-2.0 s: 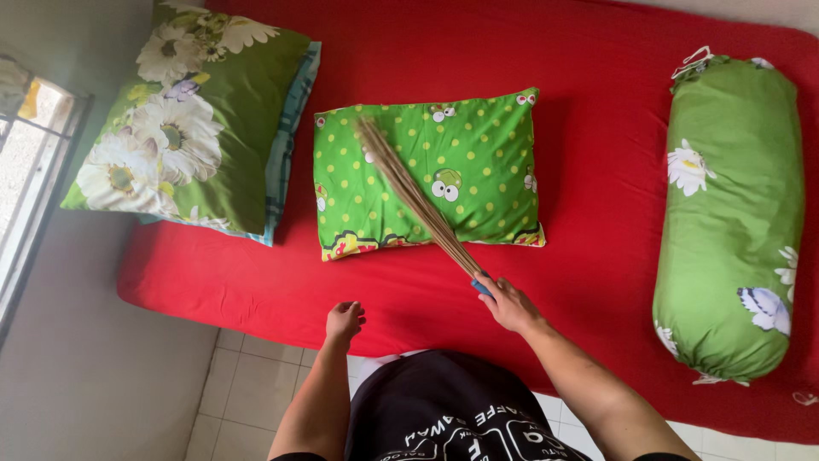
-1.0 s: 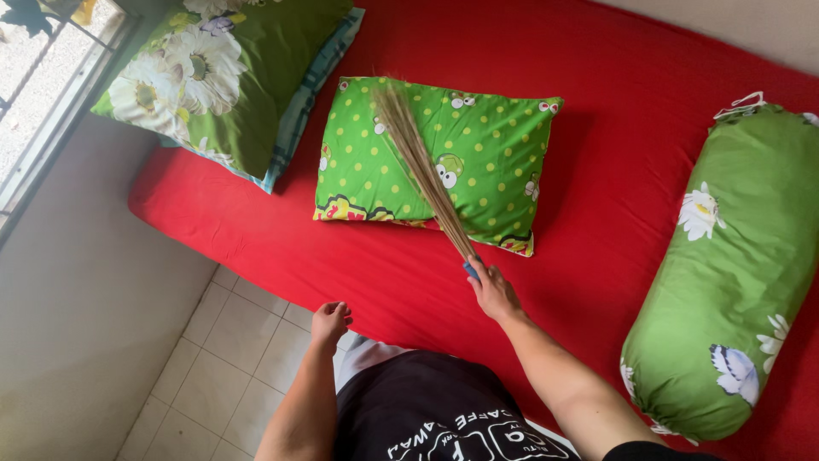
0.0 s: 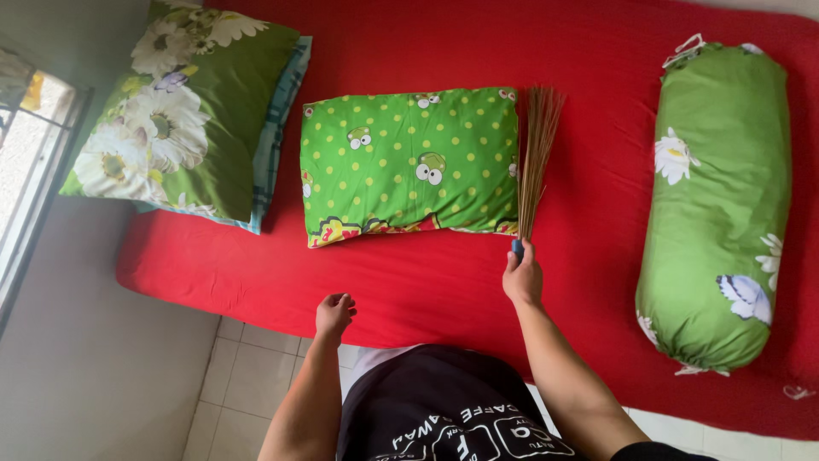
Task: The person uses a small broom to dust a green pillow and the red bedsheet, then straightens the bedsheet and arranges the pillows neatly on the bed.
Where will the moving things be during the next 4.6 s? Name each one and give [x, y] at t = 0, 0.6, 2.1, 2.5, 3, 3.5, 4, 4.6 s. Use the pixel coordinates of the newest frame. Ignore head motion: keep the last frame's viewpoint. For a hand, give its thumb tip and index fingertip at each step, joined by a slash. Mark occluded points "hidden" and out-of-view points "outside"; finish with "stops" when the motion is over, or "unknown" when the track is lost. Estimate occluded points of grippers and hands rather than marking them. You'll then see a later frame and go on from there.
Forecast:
small stick broom with blue handle: [530, 179] [534, 183] [470, 114] [475, 118] [497, 130] [479, 105] [480, 119] [425, 113]
left hand: [346, 295]/[348, 297] [364, 258]/[367, 259] [369, 245]/[372, 247] [371, 244]/[374, 246] [370, 244]/[372, 246] [371, 245]/[374, 247] [365, 243]/[368, 246] [364, 242]/[367, 245]
right hand: [511, 251]/[524, 237] [508, 265]/[525, 253] [480, 207]/[494, 188] [502, 198]/[508, 187] [501, 216]/[513, 205] [479, 219]/[492, 200] [477, 209]/[492, 190] [450, 194]/[458, 176]

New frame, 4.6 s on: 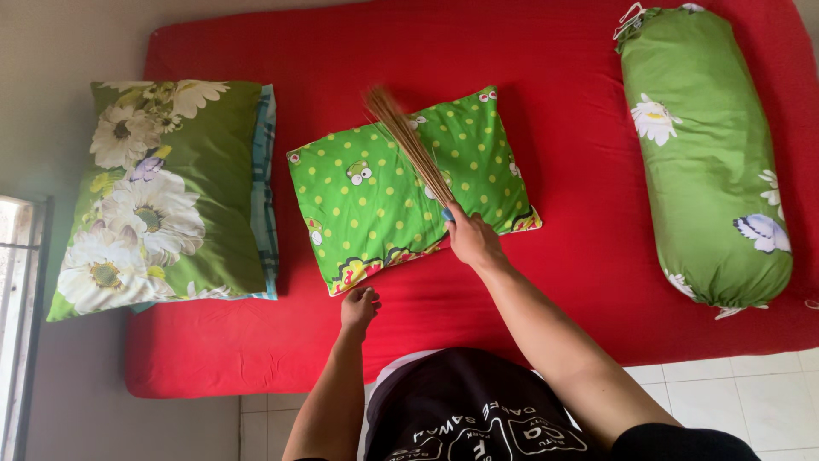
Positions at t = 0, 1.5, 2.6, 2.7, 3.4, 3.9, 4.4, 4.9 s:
small stick broom with blue handle: [417, 160] [543, 193] [560, 225] [560, 225] [560, 225] [560, 225] [560, 225] [562, 215]
green polka-dot frog pillow: [407, 187] [407, 187] [396, 199] [396, 194] [430, 198] [428, 195] [430, 184] [427, 180]
left hand: [370, 289]/[373, 290] [362, 297]/[363, 298] [352, 278]/[336, 280] [348, 269]/[338, 265] [315, 218]/[322, 220] [364, 251]/[317, 213] [330, 225]/[305, 211] [314, 209]/[297, 205]
right hand: [448, 222]/[450, 202] [543, 275]/[564, 260] [480, 230]/[489, 234] [483, 220]/[490, 220] [455, 194]/[473, 146] [471, 179]/[503, 123] [525, 131]/[544, 96] [563, 282]/[594, 272]

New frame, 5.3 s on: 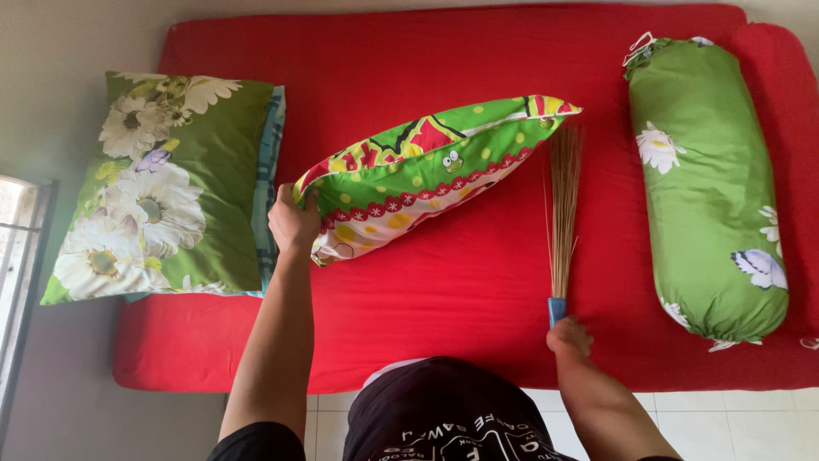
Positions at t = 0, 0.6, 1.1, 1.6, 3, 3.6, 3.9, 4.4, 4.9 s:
small stick broom with blue handle: [562, 230] [622, 166] [365, 178] [361, 168] [487, 139] [546, 119] [335, 170] [351, 156] [515, 135]
green polka-dot frog pillow: [422, 177] [429, 163] [435, 162] [437, 158] [422, 160] stops
left hand: [315, 190]/[297, 189] [322, 179]/[305, 167] [322, 183]/[313, 175] [328, 178]/[316, 172] [310, 181]/[297, 178] stops
right hand: [549, 330]/[572, 318] [567, 286]/[574, 287] [446, 276]/[444, 246] [442, 278]/[441, 247] [522, 245]/[533, 215] [529, 228]/[547, 200] [433, 277]/[427, 245] [435, 270]/[432, 237] [523, 235]/[536, 205]

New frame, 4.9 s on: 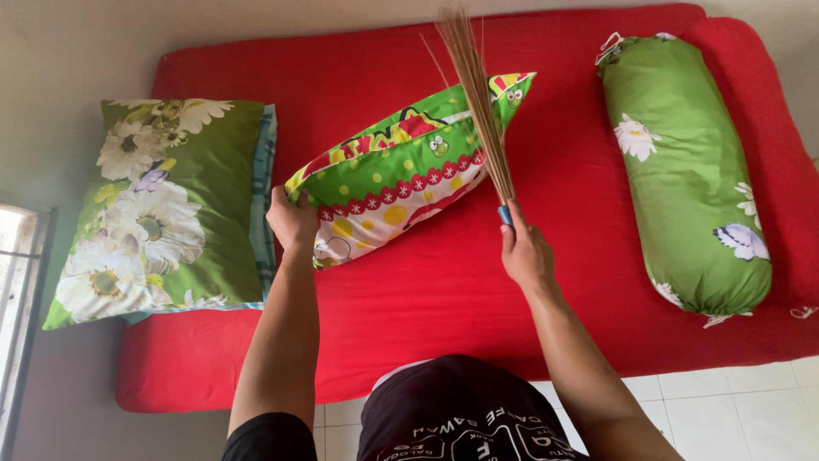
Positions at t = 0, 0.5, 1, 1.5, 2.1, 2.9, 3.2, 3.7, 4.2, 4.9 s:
small stick broom with blue handle: [486, 128] [489, 130] [413, 159] [525, 117] [535, 59] [555, 35] [562, 16] [444, 160] [394, 194] [482, 152]
green polka-dot frog pillow: [403, 169] [400, 177] [400, 178] [389, 176] [394, 165] [389, 138] [399, 145] [405, 179] [387, 165] [387, 165]
left hand: [302, 192]/[290, 193] [296, 205]/[282, 207] [294, 203]/[281, 208] [286, 203]/[270, 207] [329, 232]/[311, 221] [315, 202]/[309, 197] [316, 185]/[292, 184] [363, 288]/[344, 270] [370, 303]/[352, 284] [367, 301]/[349, 287]
right hand: [505, 227]/[514, 198] [523, 225]/[531, 199] [480, 255]/[481, 226] [516, 222]/[540, 202] [499, 158]/[519, 155] [493, 138]/[514, 128] [502, 112]/[527, 97] [470, 231]/[485, 219] [459, 255]/[454, 229] [508, 221]/[516, 202]

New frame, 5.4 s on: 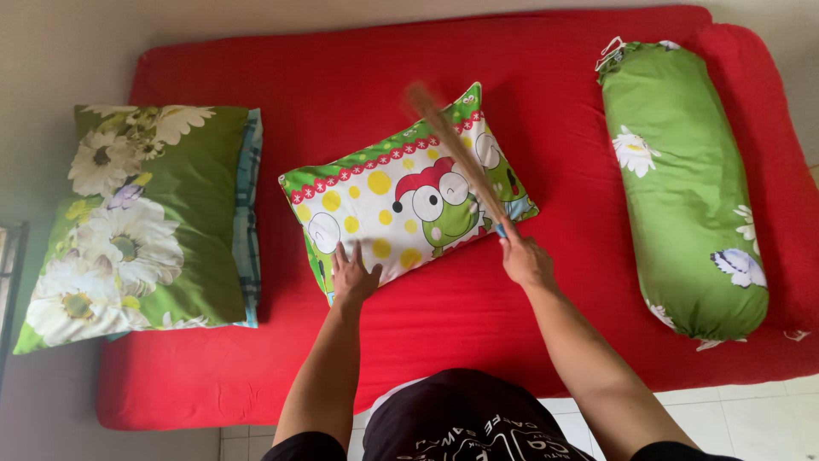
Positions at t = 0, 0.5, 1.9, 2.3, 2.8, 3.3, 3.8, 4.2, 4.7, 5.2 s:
small stick broom with blue handle: [463, 164] [470, 166] [479, 191] [513, 203] [474, 172] [429, 188] [489, 156] [478, 184] [425, 184] [432, 191]
left hand: [379, 269]/[357, 242] [369, 283]/[349, 259] [370, 288]/[351, 257] [371, 289]/[353, 257] [371, 289]/[353, 258] [370, 288]/[354, 259] [370, 286]/[354, 260] [369, 287]/[354, 259] [359, 289]/[344, 266] [351, 318]/[335, 302]
right hand: [505, 242]/[508, 214] [491, 261]/[500, 238] [485, 279]/[498, 258] [509, 283]/[523, 266] [495, 254]/[506, 231] [481, 261]/[486, 238] [498, 251]/[512, 230] [500, 272]/[514, 250] [453, 271]/[460, 246] [460, 268]/[466, 244]

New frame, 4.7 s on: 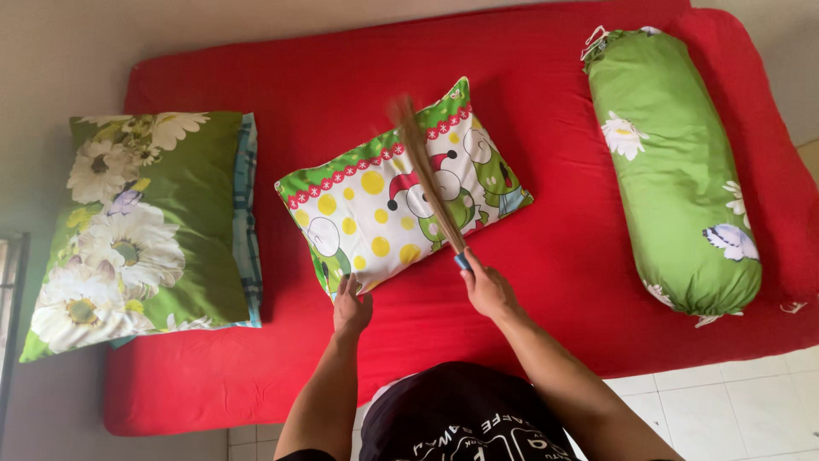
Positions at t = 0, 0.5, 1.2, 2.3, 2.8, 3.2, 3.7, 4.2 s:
small stick broom with blue handle: [431, 186] [439, 193] [445, 199] [416, 209] [380, 233] [360, 235] [390, 242] [413, 244]
green polka-dot frog pillow: [401, 195] [401, 195] [401, 195] [401, 195] [421, 217] [414, 240] stops
left hand: [369, 295]/[353, 272] [363, 325]/[345, 309] [395, 363]/[387, 359] [417, 291]/[415, 295] [406, 329]/[404, 332] [397, 338]/[396, 341] [393, 333]/[382, 343] [403, 328]/[395, 337]
right hand: [465, 271]/[469, 246] [472, 268]/[476, 244] [510, 251]/[509, 225] [472, 258]/[476, 244] [499, 227]/[528, 205] [494, 273]/[502, 257] [465, 286]/[452, 248] [472, 286]/[455, 248]

